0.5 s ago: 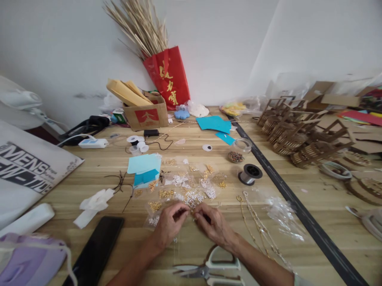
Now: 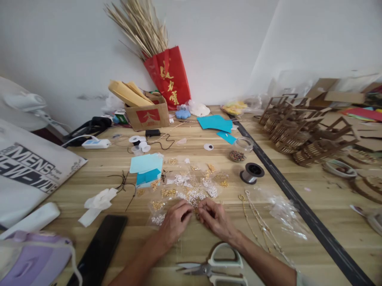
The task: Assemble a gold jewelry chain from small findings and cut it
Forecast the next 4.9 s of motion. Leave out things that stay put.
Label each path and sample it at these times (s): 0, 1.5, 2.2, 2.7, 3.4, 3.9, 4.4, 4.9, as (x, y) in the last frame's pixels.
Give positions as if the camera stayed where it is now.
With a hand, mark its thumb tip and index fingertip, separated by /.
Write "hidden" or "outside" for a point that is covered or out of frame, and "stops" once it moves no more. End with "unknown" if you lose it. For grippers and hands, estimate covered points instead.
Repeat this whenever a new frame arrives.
right hand: (198, 209)/(199, 215) (195, 217)/(198, 222) stops

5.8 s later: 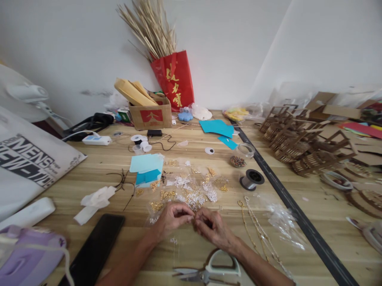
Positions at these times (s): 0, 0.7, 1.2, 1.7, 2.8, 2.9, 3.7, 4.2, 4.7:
left hand: (195, 219)/(195, 219) (196, 222)/(194, 221) (196, 223)/(192, 223) (193, 217)/(191, 221) (195, 220)/(191, 223) (195, 220)/(191, 223) (189, 207)/(192, 210) (190, 206)/(192, 210) (191, 207)/(194, 206)
right hand: (194, 221)/(197, 227) (194, 221)/(197, 227) (194, 222)/(197, 226) (194, 221)/(195, 223) (195, 223)/(196, 227) (194, 223)/(196, 228) (196, 215)/(199, 221) stops

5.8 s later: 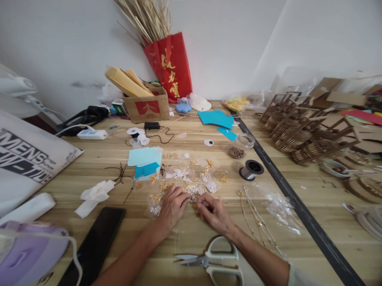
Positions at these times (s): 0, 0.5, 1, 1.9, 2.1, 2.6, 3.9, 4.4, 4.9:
left hand: (189, 197)/(192, 199) (191, 198)/(191, 200) (190, 197)/(190, 201) (187, 198)/(189, 200) (188, 198)/(190, 199) (187, 199)/(189, 200) (187, 195)/(189, 197) (187, 195)/(190, 197) (187, 201)/(187, 206)
right hand: (196, 204)/(198, 210) (196, 204)/(198, 210) (196, 204)/(198, 210) (196, 204)/(198, 210) (195, 205)/(198, 210) (196, 205)/(197, 211) (196, 207)/(198, 213) (197, 214)/(197, 218) (198, 206)/(199, 211)

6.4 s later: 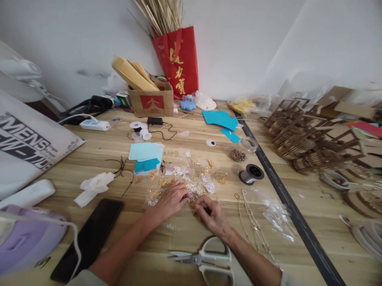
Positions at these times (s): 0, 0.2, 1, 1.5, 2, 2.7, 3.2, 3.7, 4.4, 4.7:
left hand: (189, 196)/(188, 202) (188, 193)/(188, 197) (190, 203)/(190, 203) (189, 204)/(190, 204) (189, 204)/(190, 203) stops

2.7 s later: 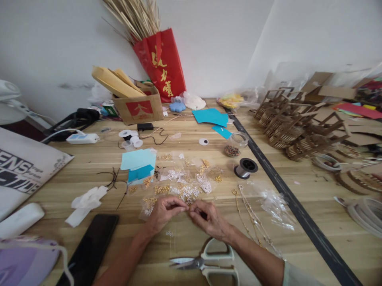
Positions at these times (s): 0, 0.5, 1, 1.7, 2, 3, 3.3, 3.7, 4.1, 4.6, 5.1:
left hand: (186, 209)/(187, 209) (187, 209)/(187, 211) (186, 210)/(187, 211) (187, 210)/(188, 212) (187, 211)/(189, 212) (186, 212)/(189, 214) (186, 212)/(188, 214) (187, 213)/(188, 215) (188, 215)/(186, 216) (186, 209)/(185, 214) (186, 209)/(185, 213)

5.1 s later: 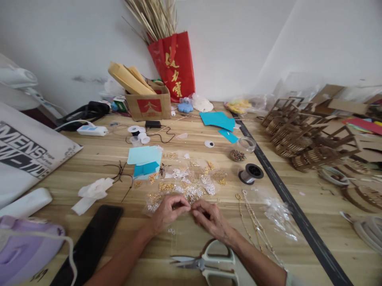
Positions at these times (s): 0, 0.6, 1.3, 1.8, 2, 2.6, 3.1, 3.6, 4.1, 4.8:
left hand: (190, 208)/(189, 212) (190, 207)/(190, 211) (181, 194)/(182, 196) (180, 193)/(181, 195) (179, 192)/(180, 194) (179, 192)/(180, 194) (179, 192)/(181, 194) (182, 194)/(185, 195) (186, 200)/(192, 195) (188, 202)/(195, 193)

